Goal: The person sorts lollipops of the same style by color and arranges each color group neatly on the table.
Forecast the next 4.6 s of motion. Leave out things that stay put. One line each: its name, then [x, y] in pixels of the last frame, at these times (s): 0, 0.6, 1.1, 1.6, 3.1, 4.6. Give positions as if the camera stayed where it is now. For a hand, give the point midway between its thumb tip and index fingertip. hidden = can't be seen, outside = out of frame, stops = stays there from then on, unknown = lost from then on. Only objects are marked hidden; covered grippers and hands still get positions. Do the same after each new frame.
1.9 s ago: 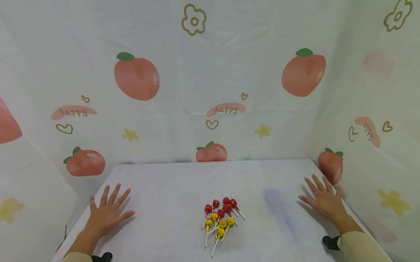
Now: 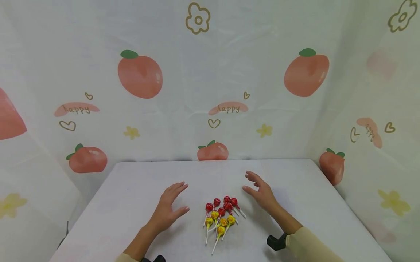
red lollipop: [209, 208] [209, 208] [209, 208] [209, 208] [199, 197] [182, 188]
red lollipop: [217, 203] [217, 203] [217, 203] [216, 202] [216, 194] [202, 188]
left hand: [187, 197] [198, 198] [206, 201] [208, 205] [198, 196] [179, 187]
right hand: [242, 180] [225, 185] [215, 194] [212, 200] [211, 196] [198, 189]

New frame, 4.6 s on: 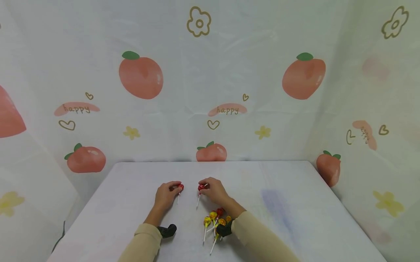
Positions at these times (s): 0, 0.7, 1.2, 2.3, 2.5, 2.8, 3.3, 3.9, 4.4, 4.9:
red lollipop: [201, 188] [191, 187] [188, 188] stops
right hand: [197, 189] [188, 188] [185, 188] [184, 188] [185, 188] [188, 184] [195, 175] [213, 172] [222, 187] [223, 197]

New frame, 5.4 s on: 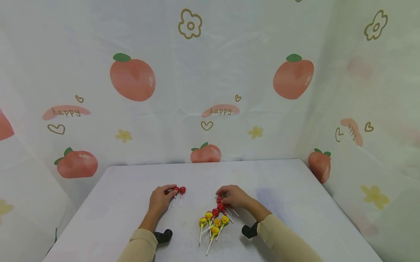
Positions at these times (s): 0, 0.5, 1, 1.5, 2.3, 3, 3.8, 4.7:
red lollipop: [219, 200] [219, 197] [214, 188] [209, 179] [199, 182] [190, 189] stops
right hand: [216, 201] [215, 200] [210, 190] [205, 180] [196, 183] [187, 190] stops

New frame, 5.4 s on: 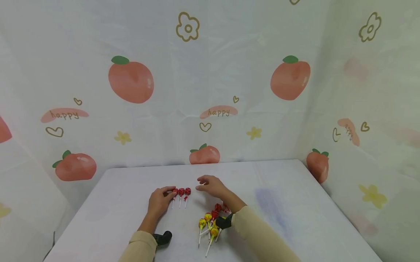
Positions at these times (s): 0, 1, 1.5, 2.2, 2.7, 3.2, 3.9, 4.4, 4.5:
red lollipop: [226, 203] [226, 203] [226, 203] [222, 188] [211, 184] [202, 186] [196, 190] stops
right hand: [194, 186] [219, 203] [221, 205] [216, 190] [207, 184] [198, 186] [192, 190] stops

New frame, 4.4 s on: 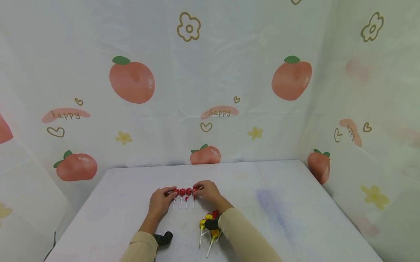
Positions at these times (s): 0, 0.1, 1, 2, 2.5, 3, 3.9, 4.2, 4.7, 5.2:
red lollipop: [219, 208] [219, 208] [219, 208] [219, 208] [219, 208] [219, 208] [220, 204] [217, 196] [209, 183] [204, 184]
right hand: [191, 193] [190, 193] [191, 192] [200, 187] [210, 197] [216, 208] [217, 207] [214, 198] [206, 184] [200, 185]

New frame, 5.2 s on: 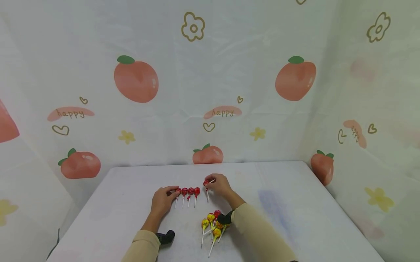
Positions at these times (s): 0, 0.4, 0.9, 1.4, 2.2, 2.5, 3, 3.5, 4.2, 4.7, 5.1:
right hand: [202, 184] [201, 189] [200, 190] [200, 191] [200, 191] [199, 191] [200, 188] [206, 185] [212, 206] [211, 216] [213, 218]

